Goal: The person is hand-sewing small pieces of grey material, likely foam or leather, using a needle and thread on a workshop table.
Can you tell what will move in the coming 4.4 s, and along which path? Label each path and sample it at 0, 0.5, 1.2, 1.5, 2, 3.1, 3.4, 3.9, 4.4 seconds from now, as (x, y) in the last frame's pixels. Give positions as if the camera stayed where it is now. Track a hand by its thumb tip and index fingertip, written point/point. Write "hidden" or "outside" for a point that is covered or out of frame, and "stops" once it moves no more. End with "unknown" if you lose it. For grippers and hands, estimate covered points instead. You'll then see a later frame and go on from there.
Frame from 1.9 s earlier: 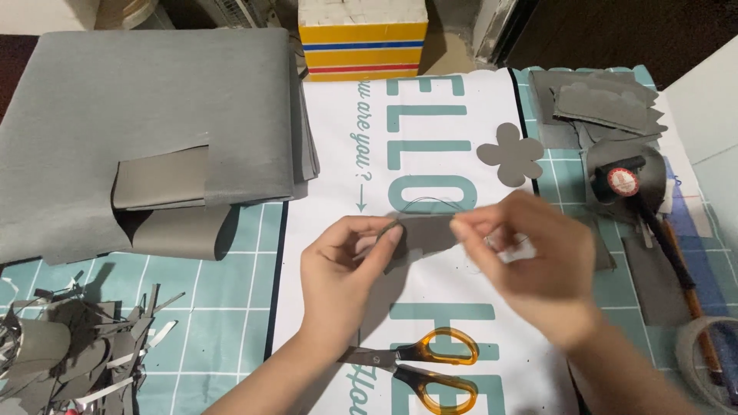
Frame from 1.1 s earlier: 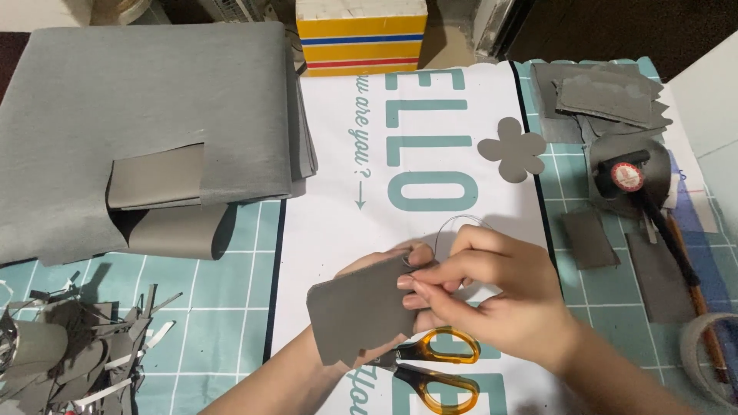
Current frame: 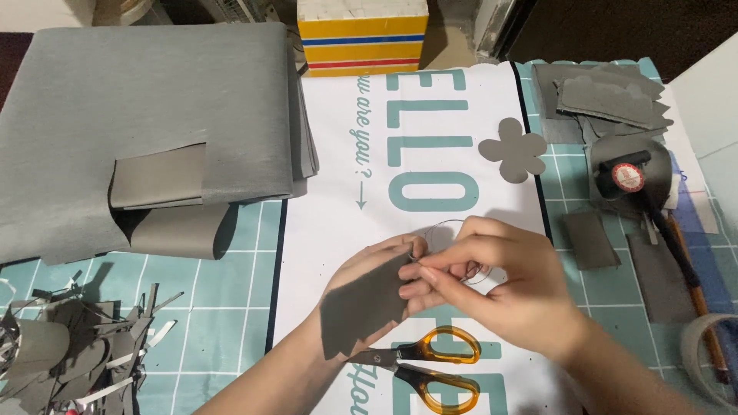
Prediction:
grey scalloped-edge material piece: (364, 307) (417, 314) (423, 318) (425, 311) (415, 308) (419, 310) (436, 317) (442, 289) (445, 274)
sewing needle with thread: (415, 259) (425, 250) (424, 251) (425, 242) (418, 239) (417, 243) (423, 248) (429, 236) (440, 224)
left hand: (412, 243)/(417, 255) (409, 242)/(413, 248) (415, 245)/(419, 252) (411, 241)/(415, 249) (400, 233)/(402, 243) (399, 235)/(400, 245) (412, 247)/(414, 250) (417, 248)/(418, 242) (414, 249)/(416, 240)
right hand: (428, 267)/(433, 269) (436, 253)/(434, 249) (433, 254)/(432, 249) (433, 252)/(431, 246) (434, 250)/(429, 243) (431, 259)/(427, 247) (432, 259)/(427, 251) (441, 261)/(437, 239) (455, 226)/(459, 229)

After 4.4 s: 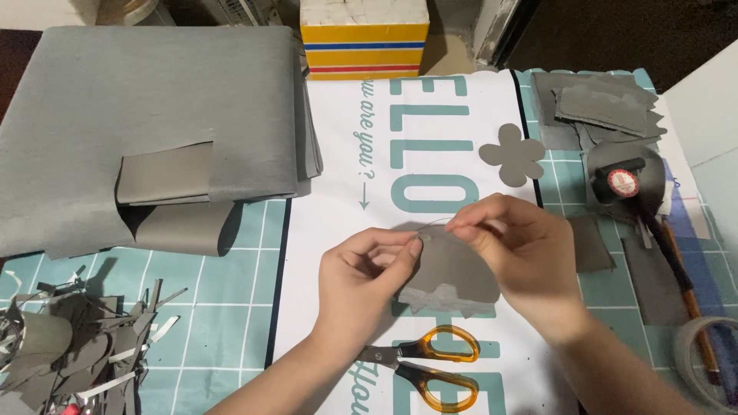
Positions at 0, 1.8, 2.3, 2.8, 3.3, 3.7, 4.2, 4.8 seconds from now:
grey scalloped-edge material piece: (446, 274) (434, 247) (432, 241) (441, 240) (432, 248) (439, 238) (385, 207) (439, 257)
sewing needle with thread: (442, 226) hidden hidden hidden (434, 254) (475, 244) (471, 232) (466, 219)
left hand: (417, 250)/(418, 241) (404, 244)/(392, 210) (401, 240)/(390, 209) (413, 255)/(405, 229) (417, 262)/(408, 234) (409, 249)/(397, 218) (343, 201)/(344, 190) (400, 232)/(413, 226)

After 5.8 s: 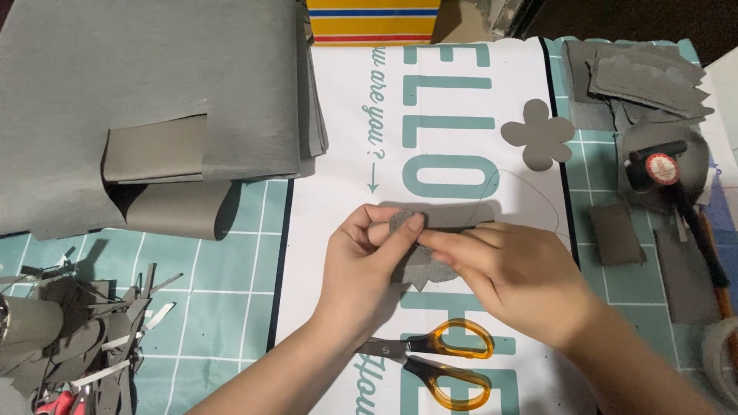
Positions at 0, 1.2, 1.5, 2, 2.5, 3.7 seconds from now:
grey scalloped-edge material piece: (424, 256) (454, 251) (453, 251) (451, 243) (453, 214) (480, 252)
sewing needle with thread: (424, 240) (451, 221) (450, 221) (453, 232) (448, 224) (514, 193)
left hand: (414, 219)/(407, 218) (422, 230)/(434, 219) (425, 234)/(424, 229) (425, 249)/(435, 242) (407, 230)/(409, 224) (460, 275)/(478, 284)
right hand: (450, 258)/(429, 242) (462, 224)/(469, 228) (463, 225)/(466, 227) (463, 239)/(468, 247) (462, 238)/(467, 245) (524, 199)/(524, 192)

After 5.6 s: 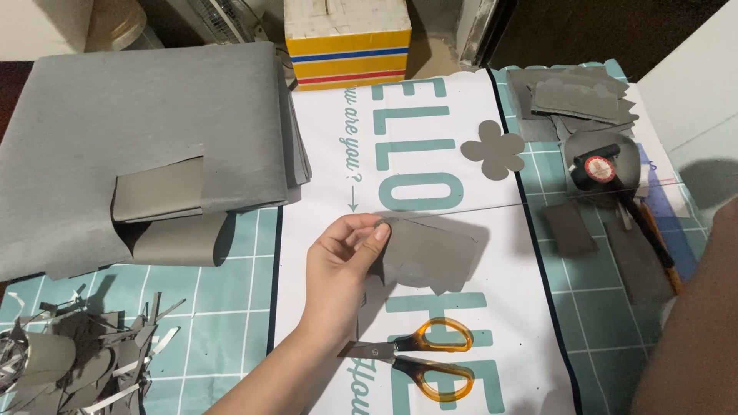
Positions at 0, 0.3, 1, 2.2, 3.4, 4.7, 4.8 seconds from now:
grey scalloped-edge material piece: (428, 254) (421, 243) (418, 250) (424, 216) (411, 239) (353, 288) (353, 289)
sewing needle with thread: hidden hidden (416, 228) (409, 230) (411, 234) (399, 256) (399, 255)
left hand: (385, 229)/(386, 224) (378, 226)/(375, 216) (397, 238)/(403, 225) (394, 247)/(394, 247) (402, 248)/(399, 242) (386, 257)/(397, 257) (386, 253)/(398, 254)

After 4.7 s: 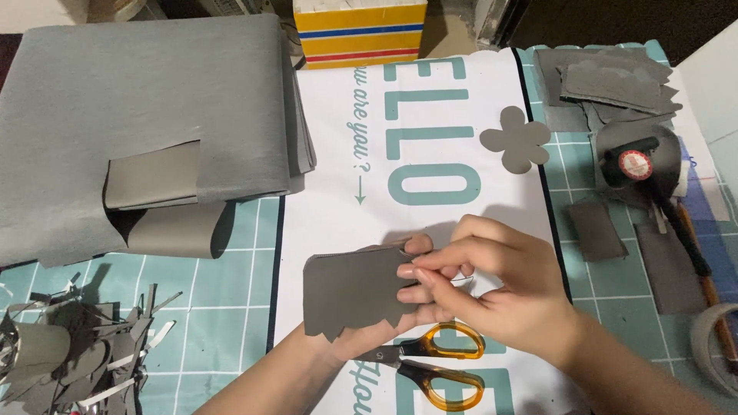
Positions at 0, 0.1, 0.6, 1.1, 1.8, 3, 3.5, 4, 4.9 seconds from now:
grey scalloped-edge material piece: (357, 290) (357, 291) (357, 292) (385, 297) (427, 284) (449, 253) (412, 211) (424, 223) (421, 254)
sewing needle with thread: (409, 258) (409, 258) (409, 257) (417, 244) (413, 224) (626, 127) hidden hidden (415, 244)
left hand: (394, 258)/(407, 258) (395, 253)/(408, 254) (399, 250)/(412, 256) (405, 235)/(409, 252) (395, 223)/(401, 233) (418, 247)/(417, 244) (380, 215)/(377, 209) (388, 221)/(387, 220) (406, 229)/(408, 224)
right hand: (425, 267)/(423, 263) (424, 266)/(422, 261) (425, 265)/(419, 262) (432, 251)/(428, 246) (438, 248)/(421, 228) (662, 133)/(649, 139) unknown

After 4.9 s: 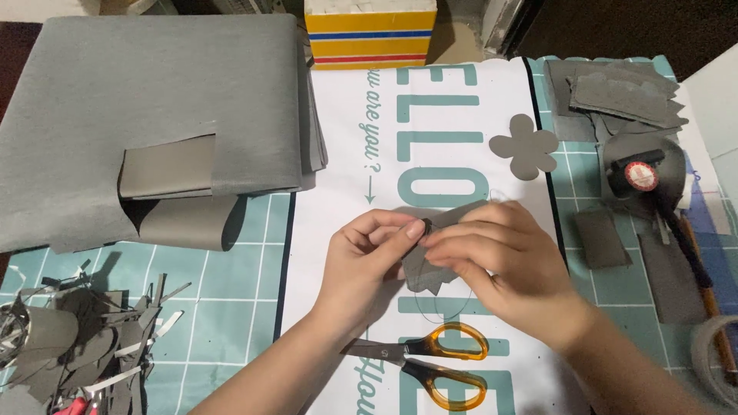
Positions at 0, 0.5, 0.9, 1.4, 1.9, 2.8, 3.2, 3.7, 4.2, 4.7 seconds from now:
grey scalloped-edge material piece: (429, 254) (424, 254) (435, 254) (436, 255) (437, 255) (449, 216) (451, 215) (435, 207) (450, 217) (445, 212)
sewing needle with thread: (424, 243) (431, 250) (435, 225) (434, 226) (434, 225) (434, 236) (436, 237) (428, 229) (437, 236) (429, 230)
left hand: (415, 228)/(417, 223) (415, 232)/(412, 226) (415, 232)/(415, 224) (418, 235)/(415, 227) (418, 235)/(416, 227) (421, 250)/(418, 256) (430, 258)/(425, 263) (408, 235)/(410, 227) (417, 245)/(427, 240) (409, 238)/(412, 231)
right hand: (442, 252)/(432, 253) (435, 261)/(435, 256) (454, 227)/(452, 231) (454, 228)/(452, 229) (454, 227)/(452, 230) (446, 240)/(446, 239) (449, 242)/(447, 244) (439, 249)/(439, 246) (448, 248)/(447, 247) (441, 249)/(438, 244)

